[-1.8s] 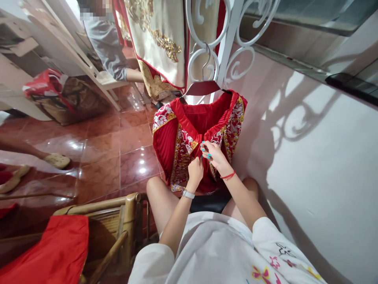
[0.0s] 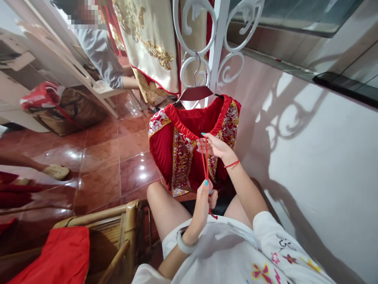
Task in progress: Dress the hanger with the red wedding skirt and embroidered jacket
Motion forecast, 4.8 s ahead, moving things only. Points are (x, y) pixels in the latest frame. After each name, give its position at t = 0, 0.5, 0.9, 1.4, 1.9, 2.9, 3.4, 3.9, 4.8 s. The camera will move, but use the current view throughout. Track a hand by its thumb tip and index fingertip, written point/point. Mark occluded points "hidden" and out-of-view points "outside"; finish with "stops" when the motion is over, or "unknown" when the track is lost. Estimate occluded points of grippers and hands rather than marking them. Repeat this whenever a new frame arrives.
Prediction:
left hand: (208, 181)/(209, 194) (170, 134)/(172, 131) unknown
right hand: (202, 135)/(199, 140) (193, 130)/(199, 134) (194, 132)/(199, 137) (201, 131)/(207, 137) (195, 129)/(201, 136) (196, 131)/(200, 131) (192, 129)/(198, 131) (192, 126)/(199, 130) (202, 128)/(201, 130)

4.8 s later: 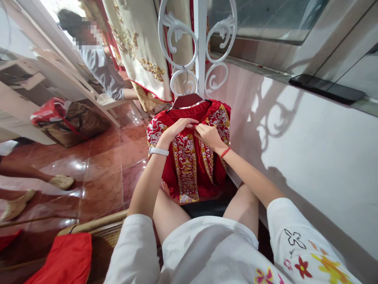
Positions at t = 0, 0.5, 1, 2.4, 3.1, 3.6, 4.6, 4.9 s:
left hand: (190, 123)/(199, 125) (124, 109)/(117, 102) (144, 162)/(141, 161) (190, 125)/(189, 130) (181, 129)/(183, 133) (189, 141)/(189, 142) (191, 127)/(195, 124) (193, 126)/(194, 126)
right hand: (194, 131)/(194, 133) (196, 136)/(194, 135) (204, 126)/(200, 121) (203, 121)/(202, 124) (206, 123)/(200, 114) (209, 134)/(204, 135) (191, 125)/(191, 128) (193, 124)/(193, 126)

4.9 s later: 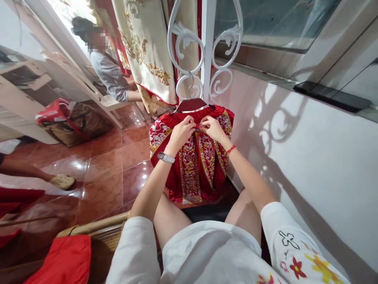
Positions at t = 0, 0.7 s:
left hand: (197, 129)/(198, 130) (185, 131)/(183, 133)
right hand: (197, 127)/(197, 129) (210, 124)/(211, 128)

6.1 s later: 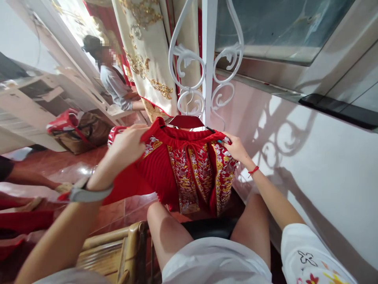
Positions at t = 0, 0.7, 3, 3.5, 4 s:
red pleated wedding skirt with drawstring: (189, 168) (199, 166) (207, 173) stops
red and gold embroidered jacket: (129, 162) (172, 159) (179, 169) (181, 169) (187, 159)
left hand: (140, 142)/(155, 132) (159, 136)/(154, 127) (164, 146)/(169, 140) (168, 147)/(174, 140) (171, 144)/(177, 133)

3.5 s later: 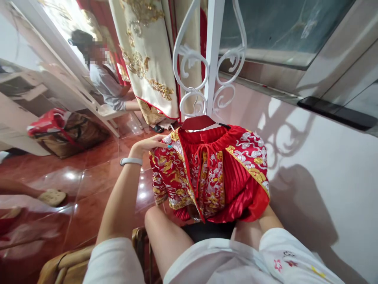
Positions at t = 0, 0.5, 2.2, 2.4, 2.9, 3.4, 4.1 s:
red and gold embroidered jacket: (183, 172) (189, 161) (198, 167) (197, 166) (193, 163) stops
left hand: (169, 149)/(174, 142) (172, 147)/(177, 135) (176, 144)/(171, 141) (176, 145)/(172, 142) (174, 146)/(166, 134) (185, 168)/(177, 157) (200, 197)/(196, 200)

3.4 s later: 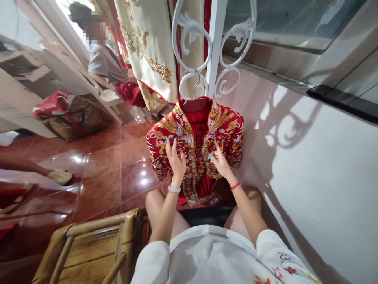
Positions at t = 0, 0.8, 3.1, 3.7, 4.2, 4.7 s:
left hand: (182, 154)/(175, 143) (196, 185)/(193, 187) (200, 192)/(199, 189) stops
right hand: (211, 157)/(211, 147) (205, 179)/(207, 179) unknown

